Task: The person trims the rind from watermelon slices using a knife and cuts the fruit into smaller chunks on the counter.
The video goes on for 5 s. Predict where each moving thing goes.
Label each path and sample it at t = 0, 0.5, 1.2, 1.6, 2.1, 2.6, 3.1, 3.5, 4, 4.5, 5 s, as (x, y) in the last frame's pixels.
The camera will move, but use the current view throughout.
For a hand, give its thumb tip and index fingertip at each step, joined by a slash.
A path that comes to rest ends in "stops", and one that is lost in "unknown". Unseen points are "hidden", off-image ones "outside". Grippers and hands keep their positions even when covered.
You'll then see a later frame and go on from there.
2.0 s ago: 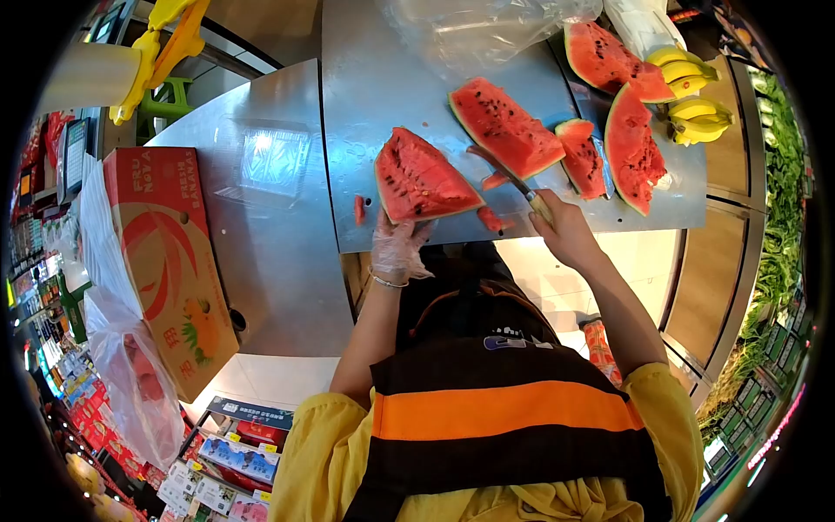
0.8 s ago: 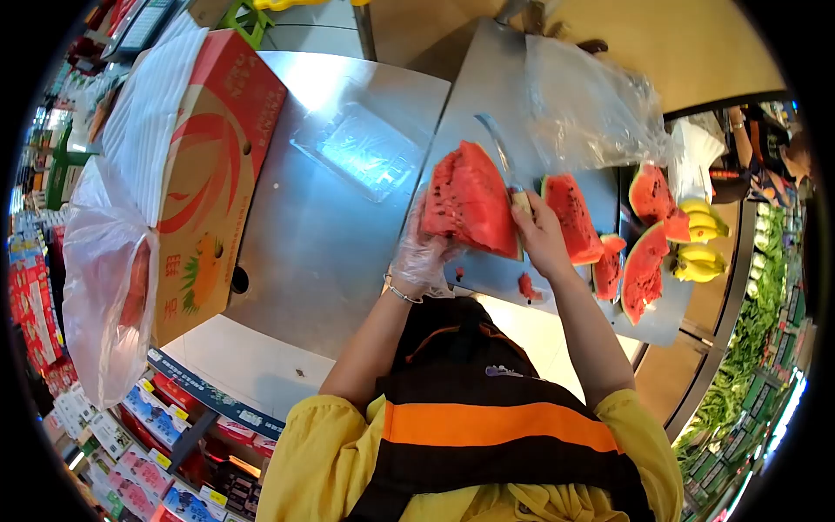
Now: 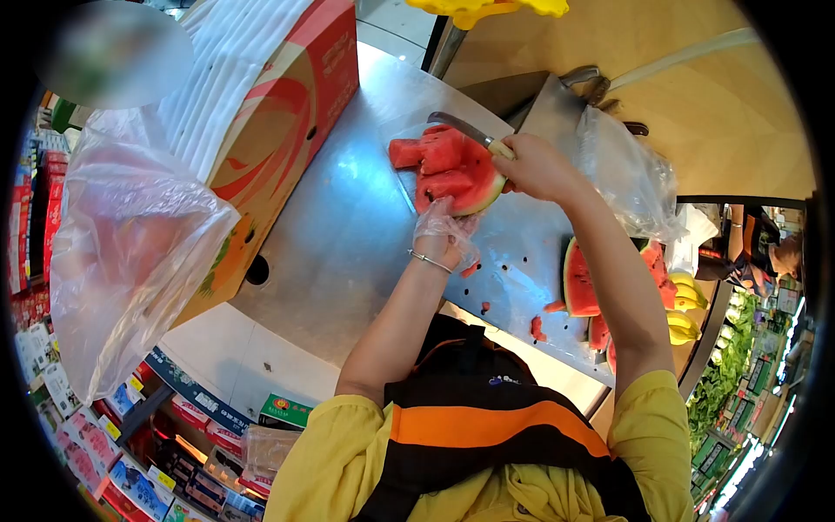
curved knife with pale handle: (480, 137) (520, 147) (594, 310) (590, 368) (588, 407) (573, 419) (523, 435) (537, 423) (600, 372) (500, 208) (483, 166)
triangular watermelon wedge: (463, 176) (487, 188) (524, 288) (534, 340) (544, 356) (518, 381) (503, 332) hidden hidden hidden hidden
left hand: (451, 196)/(455, 186) (462, 199)/(474, 186) (505, 299)/(501, 279) (515, 359)/(512, 341) (529, 369)/(530, 354) (511, 378)/(512, 377) (505, 328)/(507, 333) (489, 321)/(487, 327) (501, 363)/(502, 357) (437, 282)/(439, 272) (400, 199)/(390, 182)
right hand: (496, 158)/(503, 168) (529, 193)/(528, 180) (586, 341)/(583, 327) (582, 394)/(580, 386) (580, 425)/(577, 422) (565, 432)/(562, 429) (518, 444)/(515, 443) (531, 435)/(529, 433) (593, 397)/(592, 387) (517, 233)/(524, 228) (503, 196)/(502, 183)

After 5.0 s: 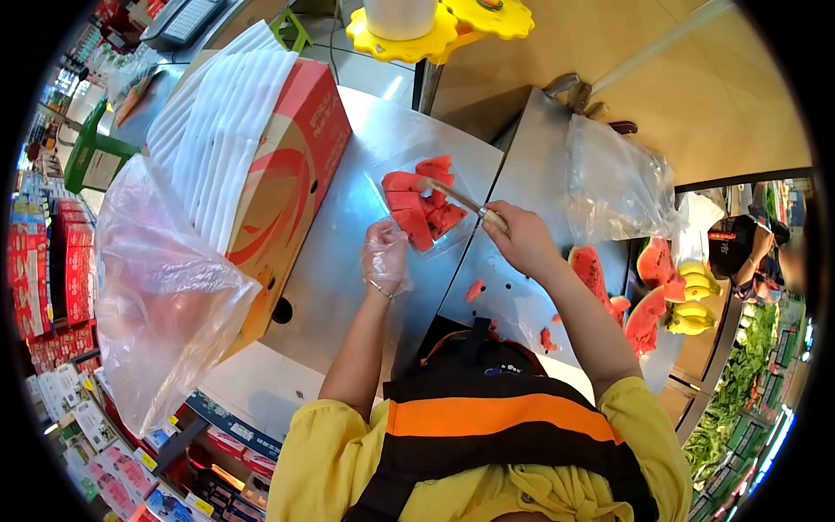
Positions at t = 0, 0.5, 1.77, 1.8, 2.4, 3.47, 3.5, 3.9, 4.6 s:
curved knife with pale handle: (467, 202) (638, 270) (527, 253) (523, 251) (491, 235) (527, 208) (527, 207) (533, 200) (545, 180)
clear plastic bag of containers: (617, 180) (617, 180) (636, 192) (635, 192) (636, 175) (632, 190) (631, 191) (631, 188) (630, 183)
left hand: (401, 236)/(390, 222) (418, 224)/(414, 209) (543, 254)/(546, 260) (540, 253)/(542, 259) (525, 252)/(519, 255) (552, 228)/(548, 228) (554, 227)/(550, 228) (560, 224)/(554, 225) (568, 205)/(561, 205)
right hand: (488, 228)/(488, 215) (617, 292)/(617, 290) (709, 205)/(707, 203) (709, 205)/(708, 204) (689, 175)/(689, 176) (591, 208)/(593, 203) (590, 209)/(593, 201) (592, 209)/(592, 202) (615, 185)/(613, 184)

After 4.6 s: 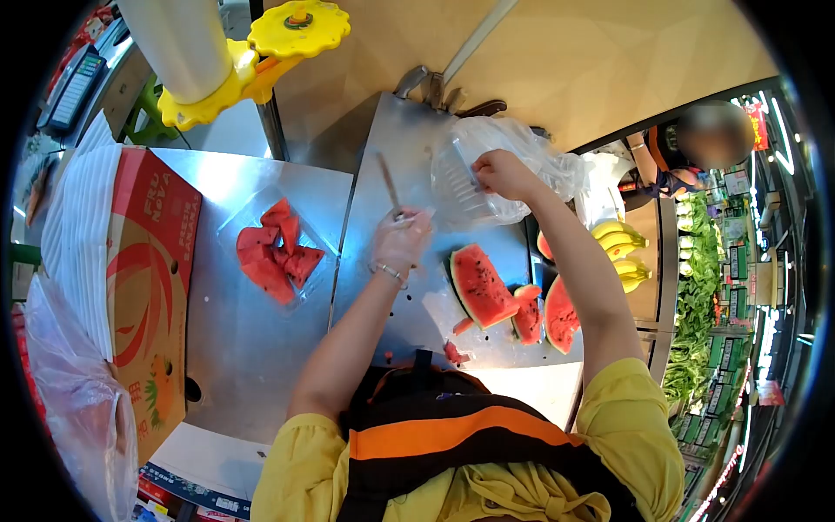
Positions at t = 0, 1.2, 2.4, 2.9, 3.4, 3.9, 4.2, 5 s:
curved knife with pale handle: (393, 196) (406, 169) (430, 141) (413, 242) (383, 305) (338, 322) (409, 329) (535, 335)
clear plastic bag of containers: (502, 167) (499, 163) (488, 160) (478, 167) stops
large clear ribbed plastic container: (475, 176) (483, 165) (535, 139) (245, 365) (263, 395) (244, 384) stops
left hand: (425, 216)/(418, 216) (430, 188)/(421, 190) (458, 156)/(466, 158) (436, 252)/(433, 257) (418, 337)/(414, 333) (365, 347)/(369, 349) (331, 333)/(351, 337) (466, 280)/(468, 259)
right hand: (480, 176)/(479, 175) (495, 155)/(502, 154) (597, 129)/(593, 130) (378, 452)/(372, 456) (304, 411)/(281, 385) (320, 257)/(324, 253) (352, 257)/(349, 260) (520, 365)/(519, 358)

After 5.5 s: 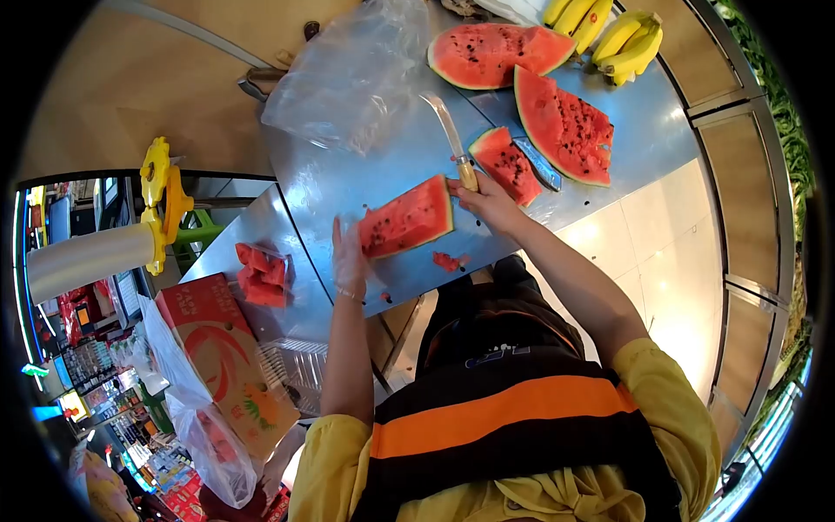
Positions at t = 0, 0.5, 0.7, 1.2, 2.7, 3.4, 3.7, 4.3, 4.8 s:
curved knife with pale handle: (454, 144) (502, 244) (506, 223) (436, 202) (425, 243) (448, 245) (472, 229) (453, 212) (437, 227)
oblong watermelon slice: (406, 218) (392, 237) (396, 235) (399, 236) (395, 222) (400, 235) (407, 230) (404, 219) (406, 215)
small watermelon scrap: (446, 261) (448, 224) (439, 218) stops
left hand: (368, 243)/(359, 217) (382, 273)/(355, 234) (390, 274)/(364, 241) (393, 270)/(365, 238) (403, 251)/(363, 234) (377, 231)/(377, 181) (372, 249)/(383, 191) (394, 251)/(368, 200) (414, 246)/(363, 212)
right hand: (460, 190)/(456, 184) (528, 271)/(534, 260) (521, 259)/(523, 250) (458, 224)/(467, 222) (431, 263)/(440, 263) (471, 260)/(474, 261) (494, 250)/(497, 248) (464, 239)/(471, 238) (445, 247)/(455, 246)

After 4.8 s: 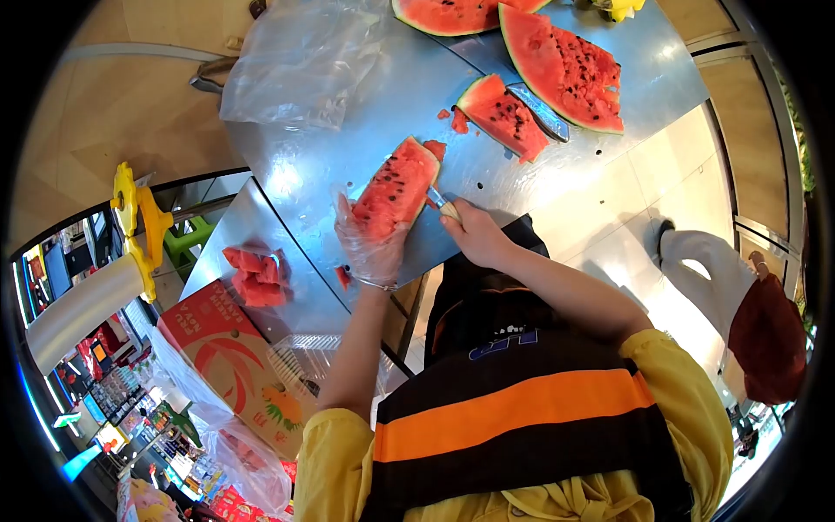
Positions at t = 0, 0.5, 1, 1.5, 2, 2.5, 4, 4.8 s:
curved knife with pale handle: (433, 197) (433, 229) (438, 244) (438, 252) (455, 270) (452, 188) (439, 254) (464, 260)
oblong watermelon slice: (395, 191) (399, 193) (403, 200) (409, 209) (405, 205) (407, 205) (409, 206) (420, 214)
left hand: (410, 223)/(345, 195) (413, 220)/(346, 210) (391, 219)/(341, 207) (380, 217)/(376, 210) (380, 220)/(374, 211) (393, 209)/(372, 197) (404, 216)/(375, 208) (398, 216)/(384, 208)
right hand: (445, 219)/(456, 216) (445, 254)/(456, 247) (458, 267)/(468, 262) (450, 278)/(460, 275) (475, 293)/(487, 293) (480, 232)/(492, 222) (458, 287)/(476, 272) (478, 290)/(491, 276)

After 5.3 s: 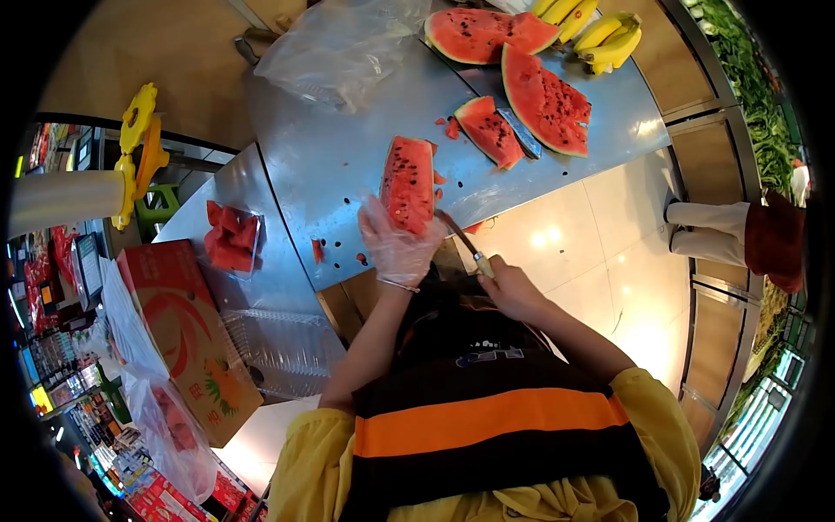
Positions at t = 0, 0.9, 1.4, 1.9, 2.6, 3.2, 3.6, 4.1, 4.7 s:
curved knife with pale handle: (467, 243) (455, 215) (438, 232) (417, 230) (417, 250) (420, 257) (461, 254) (478, 157) (324, 256)
oblong watermelon slice: (408, 185) (413, 196) (411, 206) (409, 210) (412, 213) (413, 212) (413, 212) (413, 209) (331, 334)
left hand: (421, 219)/(370, 196) (397, 242)/(379, 185) (395, 246)/(377, 194) (393, 252)/(363, 206) (384, 253)/(363, 234) (381, 254)/(364, 241) (374, 250)/(360, 237) (373, 242)/(376, 221) (330, 393)/(314, 366)
right hand: (483, 276)/(496, 269) (459, 239)/(472, 230) (441, 258)/(452, 238) (427, 263)/(441, 246) (422, 269)/(436, 252) (425, 271)/(437, 258) (467, 259)/(470, 246) (469, 211)/(466, 194) (365, 300)/(348, 286)

